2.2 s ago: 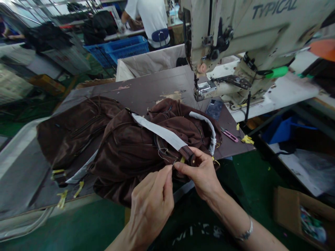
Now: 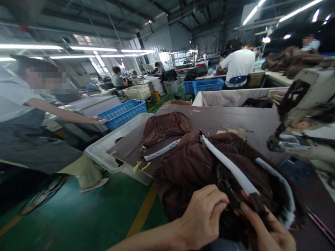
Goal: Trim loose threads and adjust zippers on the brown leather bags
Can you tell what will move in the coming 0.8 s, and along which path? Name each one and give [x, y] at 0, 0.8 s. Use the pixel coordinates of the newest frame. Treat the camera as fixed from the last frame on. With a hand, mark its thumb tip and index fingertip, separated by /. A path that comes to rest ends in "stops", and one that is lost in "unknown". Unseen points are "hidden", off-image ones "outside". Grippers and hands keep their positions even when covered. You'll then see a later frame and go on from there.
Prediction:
left hand: [220, 203]/[226, 206] [226, 202]/[232, 201]
right hand: [237, 203]/[240, 194] [244, 196]/[241, 189]

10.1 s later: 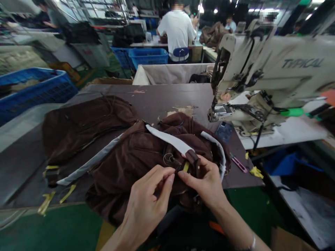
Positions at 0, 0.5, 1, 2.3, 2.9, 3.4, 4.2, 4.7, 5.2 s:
brown leather bag with white-wrapped strap: [156, 166] [160, 165] [159, 166] [159, 167] [160, 167] [160, 167] [162, 167] [163, 167] [164, 173]
left hand: [172, 179]/[176, 174] [174, 182]/[179, 172] [172, 181]/[176, 174] [172, 175]/[177, 173] [171, 179]/[177, 171] [174, 174]/[178, 172] [176, 175]/[179, 172] [174, 176]/[174, 178] [184, 169]/[185, 171]
right hand: [180, 175]/[183, 158] [182, 177]/[184, 167] [181, 179]/[183, 171] [182, 178]/[183, 166] [183, 178]/[184, 167] [183, 176]/[184, 165] [191, 166]/[188, 161] [188, 169]/[188, 163] [184, 173]/[193, 162]

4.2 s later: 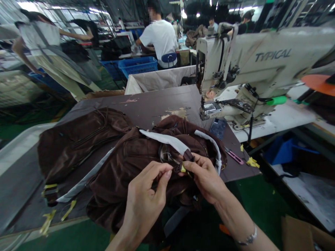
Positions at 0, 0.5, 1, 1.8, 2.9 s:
brown leather bag with white-wrapped strap: [154, 169] [155, 168] [156, 173] [157, 183] [154, 182]
left hand: [169, 174]/[172, 172] [168, 176]/[168, 178] [175, 167]/[177, 169] [188, 134]/[187, 144] [162, 158]/[166, 151]
right hand: [182, 163]/[179, 160] [179, 167]/[179, 161] [176, 171]/[185, 160] [173, 172]/[178, 166] [172, 172]/[176, 166]

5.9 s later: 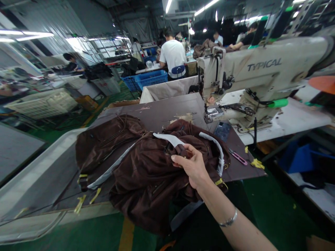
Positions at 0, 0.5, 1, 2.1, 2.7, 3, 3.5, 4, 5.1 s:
brown leather bag with white-wrapped strap: [166, 171] [166, 172] [165, 169] [165, 157] [164, 158] [164, 158] [164, 159] [162, 159] [162, 157]
right hand: [172, 156]/[179, 151] [180, 151]/[185, 147] [179, 155]/[183, 151] [180, 159]/[186, 155] [180, 160]/[185, 157] [181, 160]/[185, 156] [180, 161]/[185, 156] [181, 159]/[185, 155] [181, 163]/[187, 157]

